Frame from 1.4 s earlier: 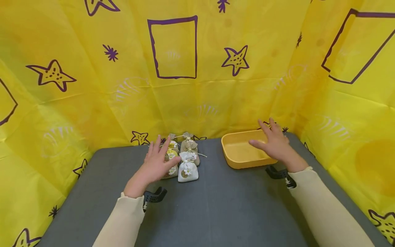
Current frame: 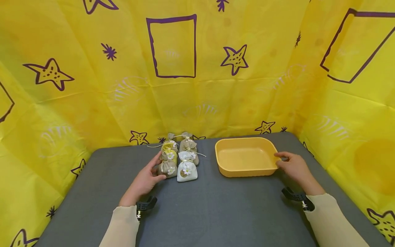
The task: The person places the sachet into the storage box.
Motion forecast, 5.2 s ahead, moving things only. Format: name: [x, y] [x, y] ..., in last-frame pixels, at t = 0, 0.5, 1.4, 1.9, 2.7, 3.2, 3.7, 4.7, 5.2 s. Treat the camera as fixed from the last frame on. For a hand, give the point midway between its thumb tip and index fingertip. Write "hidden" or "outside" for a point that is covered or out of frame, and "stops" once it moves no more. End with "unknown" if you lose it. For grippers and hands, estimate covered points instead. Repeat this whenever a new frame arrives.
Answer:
beige sachet with flower: [168, 167] [168, 167] [164, 171] [175, 155] [224, 143] [233, 148] [229, 153] [227, 151] [225, 152]
left hand: [161, 165] [162, 171] [159, 170] [171, 154] [221, 144] [230, 149] [229, 154] [225, 151] [216, 158]
right hand: [275, 159] [268, 154] stops

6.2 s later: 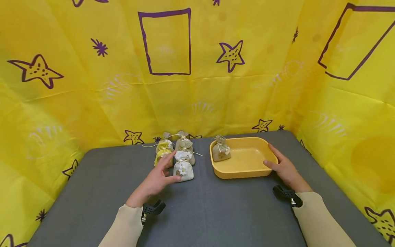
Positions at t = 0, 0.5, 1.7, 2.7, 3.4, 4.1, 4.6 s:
white sachet with flower: [184, 169] [184, 168] [187, 173] [187, 173] [192, 169] [225, 145] [240, 143]
left hand: [176, 165] [178, 168] [185, 176] [185, 179] [189, 171] [224, 149] [239, 148]

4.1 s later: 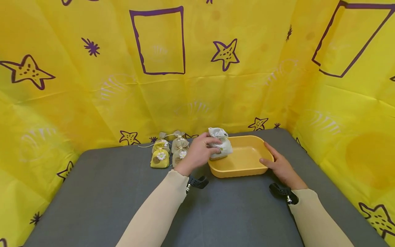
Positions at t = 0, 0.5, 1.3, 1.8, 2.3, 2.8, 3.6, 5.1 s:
white sachet with flower: [220, 145] [235, 142] [236, 146] stops
left hand: [220, 148] [234, 147] [231, 143] [232, 143] [234, 148] [215, 167] [146, 158] [154, 158]

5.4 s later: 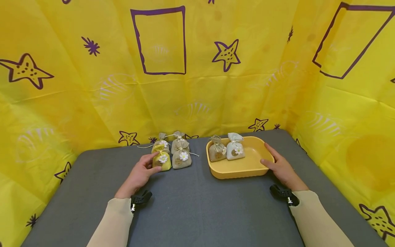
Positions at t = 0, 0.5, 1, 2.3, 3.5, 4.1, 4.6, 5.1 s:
yellow sachet with flower: [162, 160] [162, 163] [162, 163] [162, 165] [155, 164] [165, 153] [222, 150] [250, 153]
left hand: [157, 161] [158, 166] [160, 166] [162, 166] [150, 163] [162, 153] [221, 151] [250, 155]

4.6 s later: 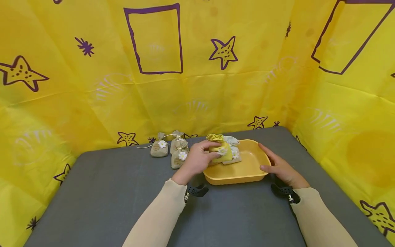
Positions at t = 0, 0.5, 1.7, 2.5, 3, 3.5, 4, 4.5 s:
yellow sachet with flower: [220, 150] [249, 151] stops
left hand: [219, 151] [249, 154] [258, 165] [208, 185] [150, 171] [163, 162] [175, 158] [179, 162]

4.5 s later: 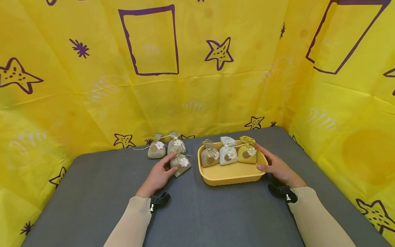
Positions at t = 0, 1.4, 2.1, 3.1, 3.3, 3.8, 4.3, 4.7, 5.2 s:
beige sachet with flower: [181, 164] [190, 158] [220, 163] [214, 169] stops
left hand: [176, 163] [186, 160] [216, 163] [210, 166] [209, 164] [158, 157] [131, 152] [147, 144] [153, 152]

